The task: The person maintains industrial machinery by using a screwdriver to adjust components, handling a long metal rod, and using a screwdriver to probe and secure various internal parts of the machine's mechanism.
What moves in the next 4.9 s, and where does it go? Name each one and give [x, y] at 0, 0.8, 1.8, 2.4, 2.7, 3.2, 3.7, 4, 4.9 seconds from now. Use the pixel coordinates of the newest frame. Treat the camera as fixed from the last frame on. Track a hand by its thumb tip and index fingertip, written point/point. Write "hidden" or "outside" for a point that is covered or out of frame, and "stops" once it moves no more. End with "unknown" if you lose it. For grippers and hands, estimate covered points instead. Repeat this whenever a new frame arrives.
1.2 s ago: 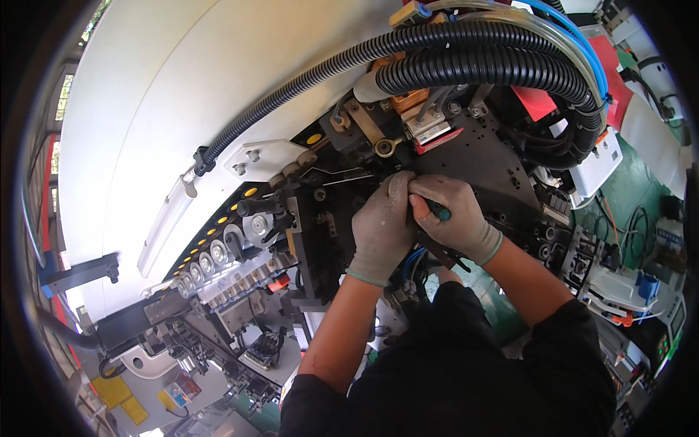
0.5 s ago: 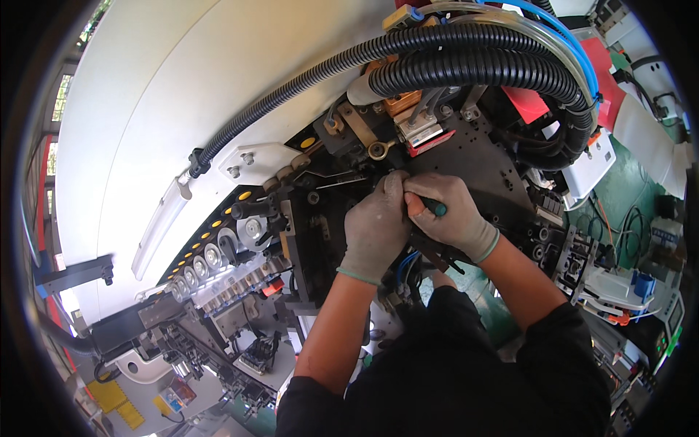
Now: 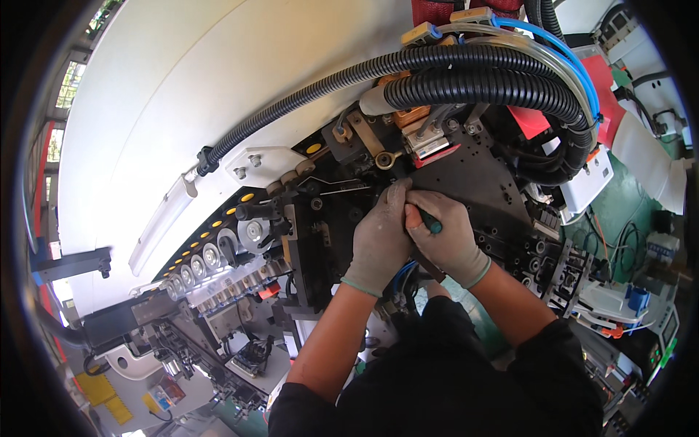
long screwdriver with green and black handle: [427, 220] [433, 222] [434, 222] [447, 198] [454, 208] [471, 289] [416, 346] [405, 345] [368, 354]
left hand: [413, 215]/[409, 183] [421, 217]/[415, 180] [424, 219]/[413, 185] [404, 259]/[404, 237] [372, 262]/[378, 249] [384, 293]/[386, 270] [344, 307]/[352, 296] [325, 306]/[341, 307] [347, 354]/[344, 351]
right hand: [407, 212]/[406, 197] [411, 214]/[411, 197] [414, 213]/[412, 200] [421, 196]/[416, 187] [483, 207]/[463, 205] [539, 281]/[507, 277] [451, 380]/[437, 344] [436, 364]/[433, 347] [363, 413]/[381, 316]

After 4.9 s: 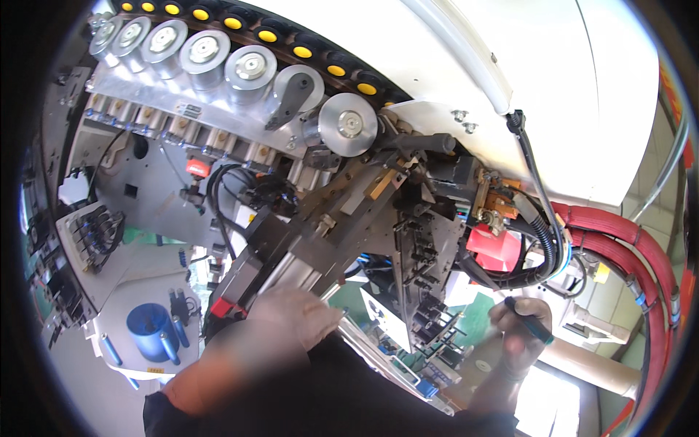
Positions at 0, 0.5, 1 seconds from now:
long screwdriver with green and black handle: [524, 319] [487, 190] [476, 177]
left hand: [327, 323]/[325, 318] [320, 319]/[324, 308] [315, 314]/[313, 297]
right hand: [520, 352]/[521, 304] [477, 189]/[479, 173] [461, 170]/[463, 161]

